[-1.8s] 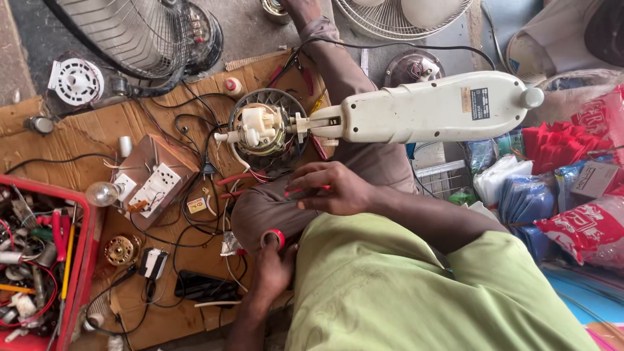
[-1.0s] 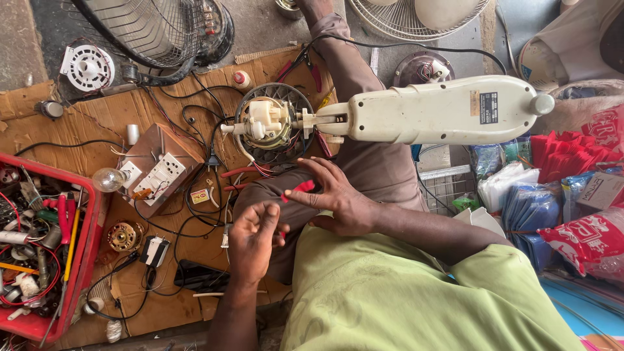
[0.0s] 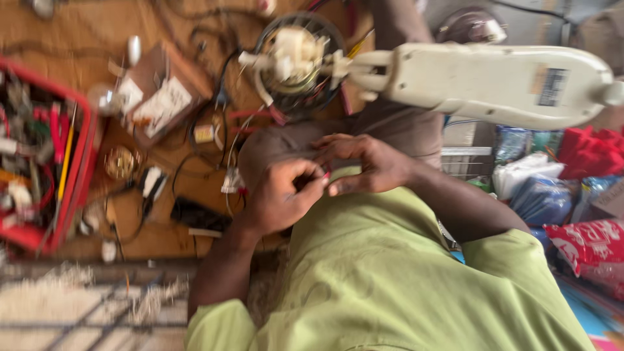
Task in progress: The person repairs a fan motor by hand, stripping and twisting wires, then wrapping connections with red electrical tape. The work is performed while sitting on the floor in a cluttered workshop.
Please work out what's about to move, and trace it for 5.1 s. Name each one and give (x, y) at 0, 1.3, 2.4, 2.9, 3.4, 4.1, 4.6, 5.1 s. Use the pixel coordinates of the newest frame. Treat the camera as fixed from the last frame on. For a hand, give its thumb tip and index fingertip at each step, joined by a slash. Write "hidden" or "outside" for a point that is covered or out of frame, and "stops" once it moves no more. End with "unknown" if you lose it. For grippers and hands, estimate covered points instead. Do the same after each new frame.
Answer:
strip of red electrical tape: (326, 175) (309, 137) (322, 132) (311, 128) (304, 137) (299, 132) stops
left hand: (321, 181)/(317, 183) (289, 112)/(290, 111) (298, 101)/(301, 98) (281, 107)/(281, 100) (277, 109)/(282, 102) (279, 105)/(280, 101) (278, 105)/(282, 95) (280, 106)/(277, 105)
right hand: (333, 193)/(317, 165) (304, 112)/(299, 115) (316, 108)/(310, 108) (308, 107)/(302, 107) (301, 123)/(294, 122) (292, 107)/(289, 110) (292, 108)/(286, 107) (290, 114)/(286, 112)

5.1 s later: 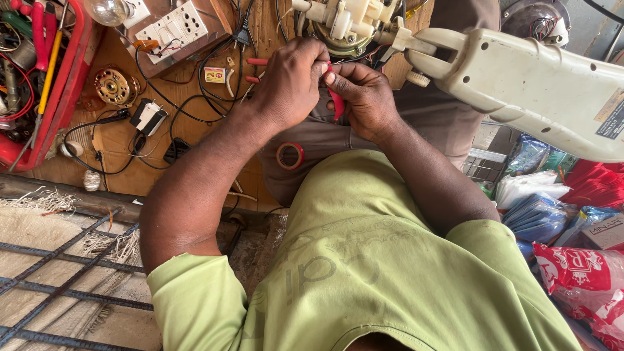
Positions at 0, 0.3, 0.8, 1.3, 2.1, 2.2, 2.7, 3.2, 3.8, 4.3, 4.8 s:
strip of red electrical tape: (335, 98) (334, 97) (332, 99) (334, 97) (323, 78) (324, 77) (332, 62) (336, 64) (336, 65) (336, 59) (323, 75)
left hand: (324, 64)/(321, 63) (321, 64)/(321, 62) (319, 60)/(320, 63) (316, 64)/(321, 59) (320, 67)/(318, 62) (319, 66)/(318, 65) (327, 57)/(316, 54) (327, 54)/(314, 44) (332, 54)/(322, 41) (337, 55)/(332, 47) (314, 71)/(321, 68)
right hand: (332, 77)/(327, 73) (330, 76)/(324, 74) (329, 78)/(326, 84) (331, 81)/(329, 90) (339, 79)/(335, 69) (342, 82)/(338, 62) (345, 85)/(339, 56) (352, 78)/(343, 52) (351, 81)/(347, 53) (354, 75)/(351, 69) (352, 76)/(344, 64)

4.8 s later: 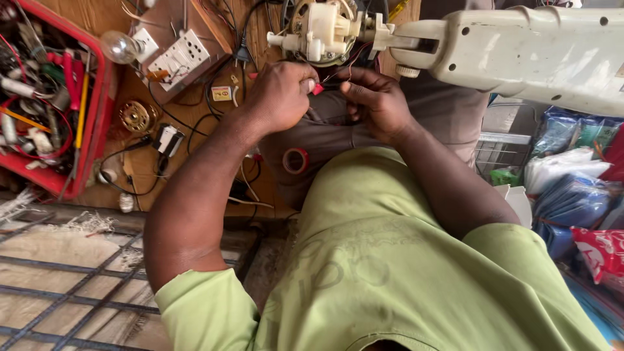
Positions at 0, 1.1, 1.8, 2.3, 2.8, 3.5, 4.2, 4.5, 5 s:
left hand: (309, 86)/(316, 83) (312, 81)/(315, 80) (303, 80)/(310, 79) (306, 85)/(305, 84) (310, 85)/(305, 83) (306, 93)/(300, 88) (313, 84)/(308, 83) stops
right hand: (345, 86)/(338, 75) (320, 98)/(317, 99) (320, 94)/(319, 95) (317, 90)/(314, 92) (315, 89)/(313, 93) (317, 85)/(316, 90) (316, 90)/(314, 93) (317, 93)/(315, 95) (318, 95)/(315, 98)

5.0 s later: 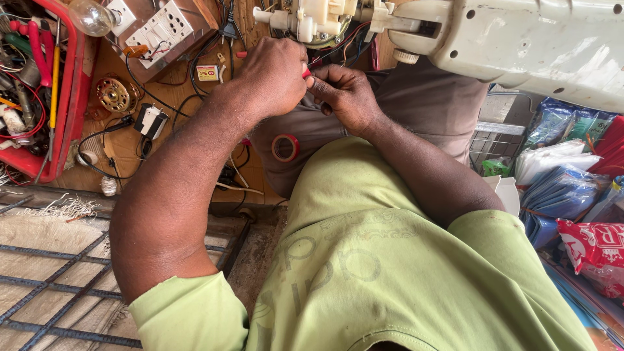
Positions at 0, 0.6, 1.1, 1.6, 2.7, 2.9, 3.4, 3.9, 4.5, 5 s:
strip of red electrical tape: (306, 73) (304, 76) (310, 76) (320, 80) (326, 62) (319, 64) (323, 63) (320, 64) (323, 53) (317, 63)
left hand: (310, 80)/(302, 72) (298, 69)/(300, 69) (300, 63)/(304, 61) (294, 65)/(303, 56) (298, 59)/(288, 56) (299, 60)/(290, 59) (303, 58)/(295, 60) (305, 55)/(298, 56) (304, 53)/(298, 56) (305, 55)/(303, 60)
right hand: (309, 82)/(306, 84) (310, 86)/(308, 91) (314, 89)/(313, 90) (323, 58)/(331, 73) (342, 80)/(338, 57) (334, 85)/(328, 59) (328, 82)/(327, 66) (322, 100)/(317, 94) (316, 97)/(315, 58) (314, 84)/(316, 78)

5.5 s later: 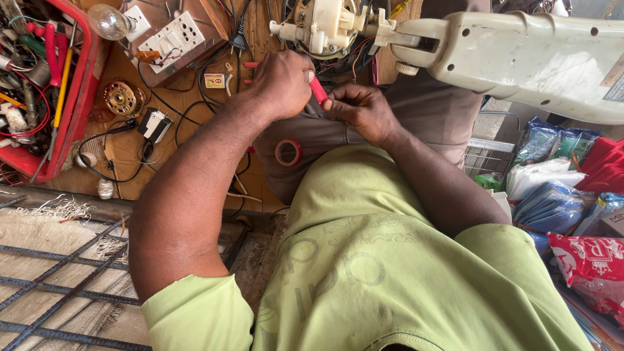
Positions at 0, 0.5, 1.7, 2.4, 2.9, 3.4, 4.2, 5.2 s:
strip of red electrical tape: (319, 91) (316, 91) (336, 66) (327, 64) (320, 82) (322, 83) (341, 73) (322, 66)
left hand: (308, 77)/(311, 75) (302, 67)/(306, 66) (317, 68)/(312, 74) (311, 63)/(307, 67) (312, 70)/(312, 72) (311, 68)/(314, 62) (318, 73)/(317, 68) (312, 61)/(307, 63)
right hand: (327, 105)/(328, 106) (327, 108)/(327, 107) (343, 96)/(335, 71) (323, 93)/(318, 73) (328, 91)/(325, 93) (332, 85)/(332, 88) (358, 76)/(349, 73) (343, 94)/(338, 64)

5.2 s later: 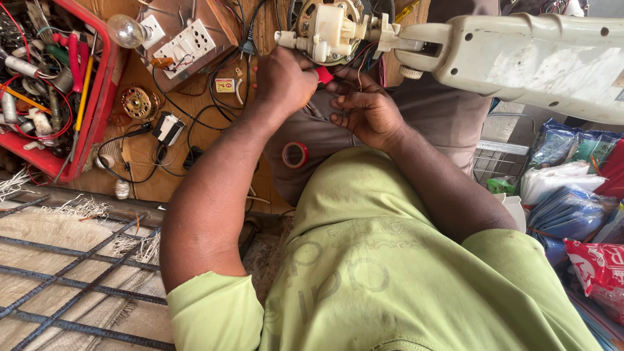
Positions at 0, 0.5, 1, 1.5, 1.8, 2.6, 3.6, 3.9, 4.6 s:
strip of red electrical tape: (324, 75) (335, 75) (326, 85) (324, 89) (323, 92) (324, 59) (326, 67) (331, 75) (324, 82)
right hand: (344, 103)/(339, 73) (338, 99)/(335, 76) (328, 96)/(327, 92) (332, 99)/(333, 100) (333, 99)/(334, 101) (340, 63)/(325, 59) (348, 104)/(337, 68) (347, 109)/(337, 71) (328, 93)/(324, 82)

